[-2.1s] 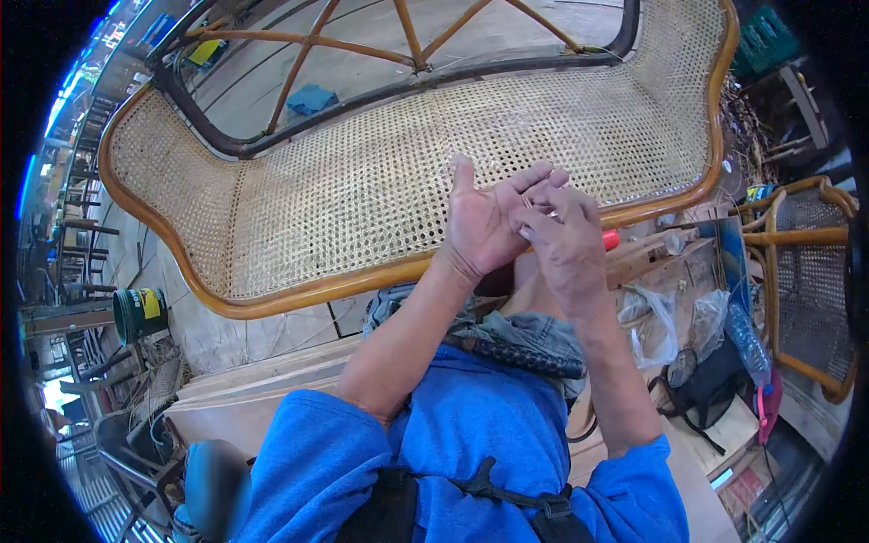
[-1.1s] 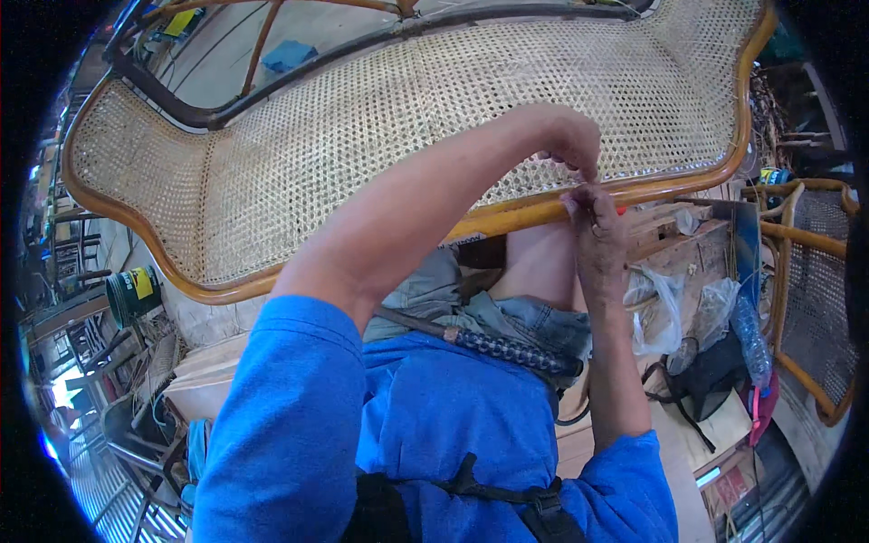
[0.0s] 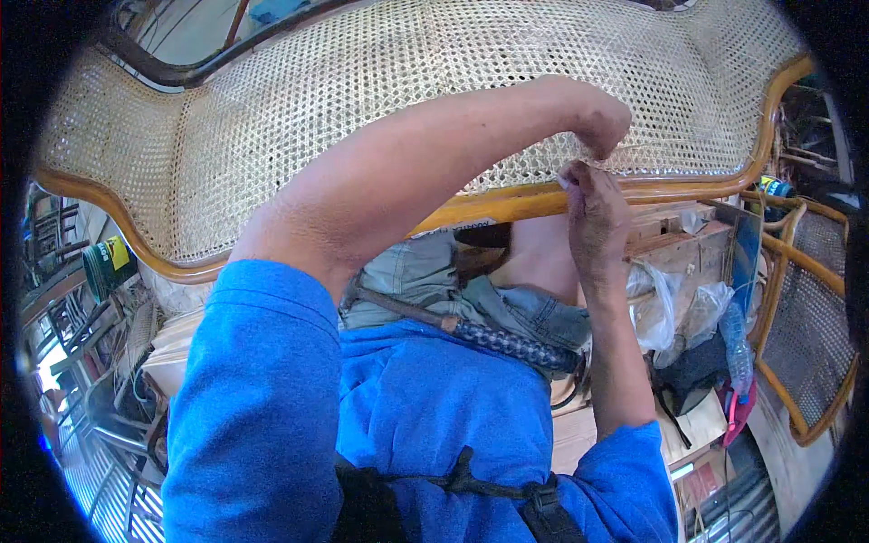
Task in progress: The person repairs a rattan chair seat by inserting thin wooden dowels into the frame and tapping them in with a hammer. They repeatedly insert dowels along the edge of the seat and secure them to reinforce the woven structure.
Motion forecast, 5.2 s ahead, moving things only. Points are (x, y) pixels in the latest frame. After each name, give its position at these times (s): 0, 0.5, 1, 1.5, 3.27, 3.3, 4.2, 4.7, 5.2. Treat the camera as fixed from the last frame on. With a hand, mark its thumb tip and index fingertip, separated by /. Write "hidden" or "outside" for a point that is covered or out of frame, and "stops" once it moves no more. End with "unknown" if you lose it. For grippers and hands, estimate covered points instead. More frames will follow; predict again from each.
hammer with black wrapped handle: (459, 327) (459, 327) (459, 327) (459, 327) (613, 277) (623, 278) (578, 269) stops
left hand: (594, 152)/(594, 147) (610, 170)/(605, 166) (617, 185)/(625, 181) (615, 189)/(618, 181) (605, 143)/(589, 121) (598, 130)/(578, 105) (481, 193)/(483, 215) stops
right hand: (570, 181)/(570, 169) (564, 180)/(568, 170) (580, 192)/(579, 189) (575, 193)/(570, 177) (594, 294)/(603, 293) (598, 297)/(607, 295) (570, 253)/(571, 270) (581, 262)/(578, 277) (578, 264)/(572, 277)

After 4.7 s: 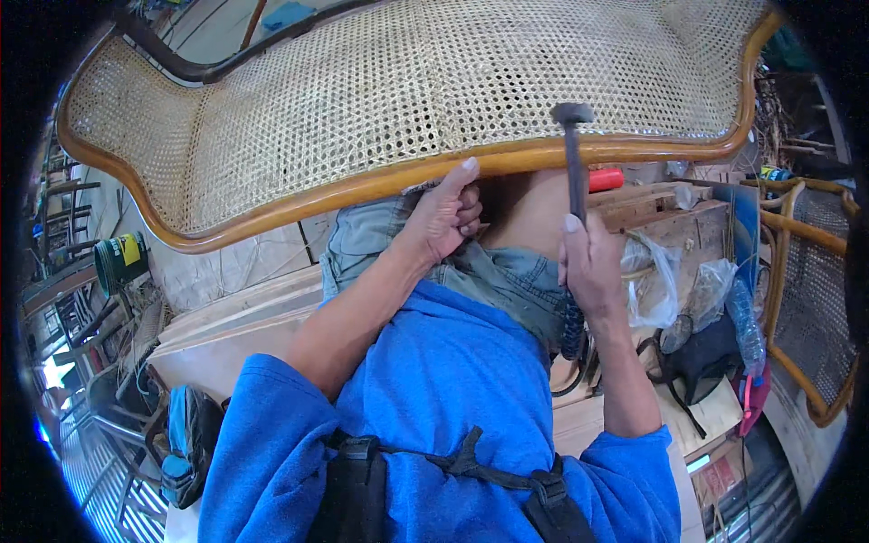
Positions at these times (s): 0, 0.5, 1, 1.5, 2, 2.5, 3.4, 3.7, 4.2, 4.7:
hammer with black wrapped handle: (577, 228) (571, 226) (565, 233) (559, 232) (563, 231) (557, 238) (557, 231) (557, 228) (557, 231) (545, 236)
right hand: (569, 220)/(569, 238) (564, 218)/(562, 237) (555, 223)/(556, 244) (551, 219)/(553, 243) (555, 220)/(554, 238) (548, 224)/(549, 246) (546, 224)/(551, 242) (546, 221)/(549, 239) (546, 218)/(546, 242) (536, 224)/(540, 246)

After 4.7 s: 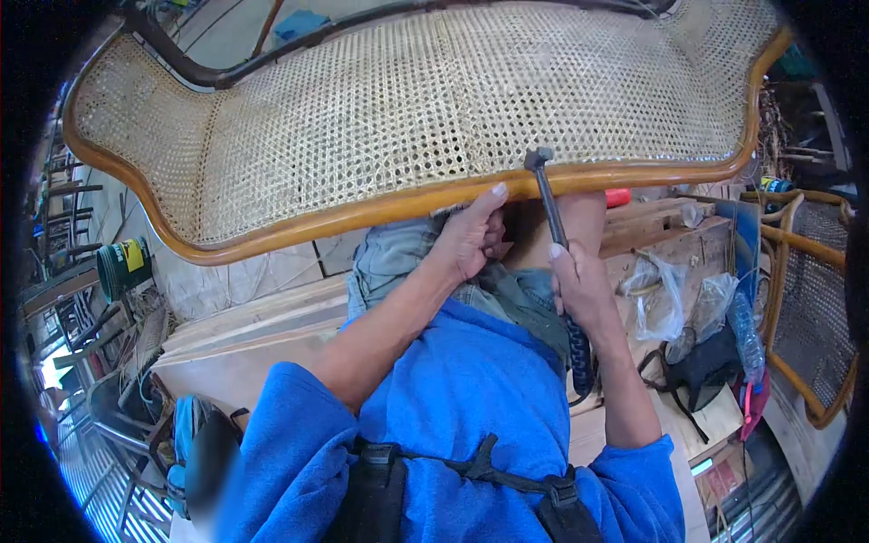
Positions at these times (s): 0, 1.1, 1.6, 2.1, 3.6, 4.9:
hammer with black wrapped handle: (562, 258) (502, 316) stops
black-handled cutting pliers: (580, 398) (580, 398) (580, 398) (580, 398) (592, 350) (657, 308)
thin wooden dowel: hidden (531, 176) (565, 201) (610, 258) hidden (665, 237)
left hand: (501, 190)/(490, 215) (421, 100)/(559, 114) (559, 180)/(573, 152) (610, 250)/(619, 240) (604, 226)/(601, 226) (671, 235)/(661, 223)
right hand: (556, 248)/(559, 268) (569, 263)/(572, 251) (566, 216)/(577, 203) (611, 267)/(609, 260) (580, 357)/(588, 354) (647, 282)/(628, 282)

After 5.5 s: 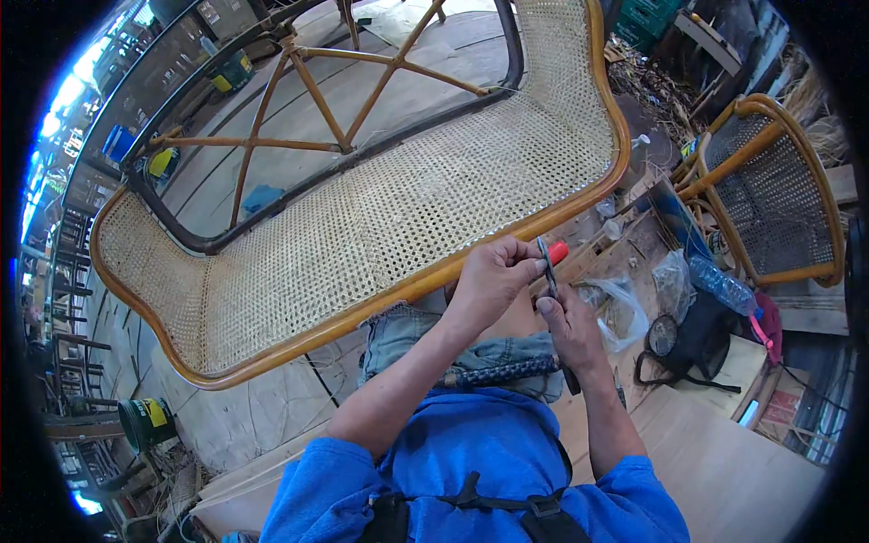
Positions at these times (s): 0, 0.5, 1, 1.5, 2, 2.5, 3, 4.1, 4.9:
black-handled cutting pliers: (558, 307) (585, 384) (559, 390) stops
thin wooden dowel: (545, 262) (526, 277) (523, 316) (507, 283) (492, 255) (479, 231) (478, 230) hidden hidden
left hand: (541, 266)/(539, 262) (524, 275)/(527, 273) (520, 313)/(515, 314) (487, 326)/(489, 318) (484, 230)/(483, 237) (489, 230)/(489, 229) (484, 233)/(488, 232) (494, 233)/(499, 230) (493, 230)/(503, 227)
right hand: (541, 299)/(547, 302) (577, 365)/(585, 368) (526, 322)/(528, 316) (506, 313)/(507, 321) (481, 256)/(479, 250) (471, 250)/(466, 244) stops

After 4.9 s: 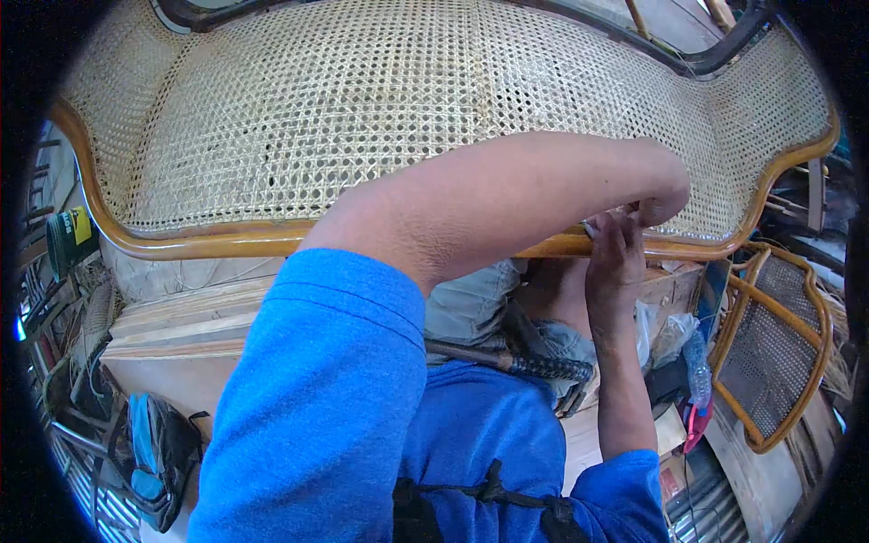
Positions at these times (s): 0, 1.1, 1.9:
hammer with black wrapped handle: (502, 361) (502, 361) (631, 340)
left hand: (629, 217)/(631, 214) (625, 217)/(624, 217) (612, 225)/(610, 214)
right hand: (600, 231)/(596, 219) (593, 234)/(586, 217) (621, 342)/(613, 338)

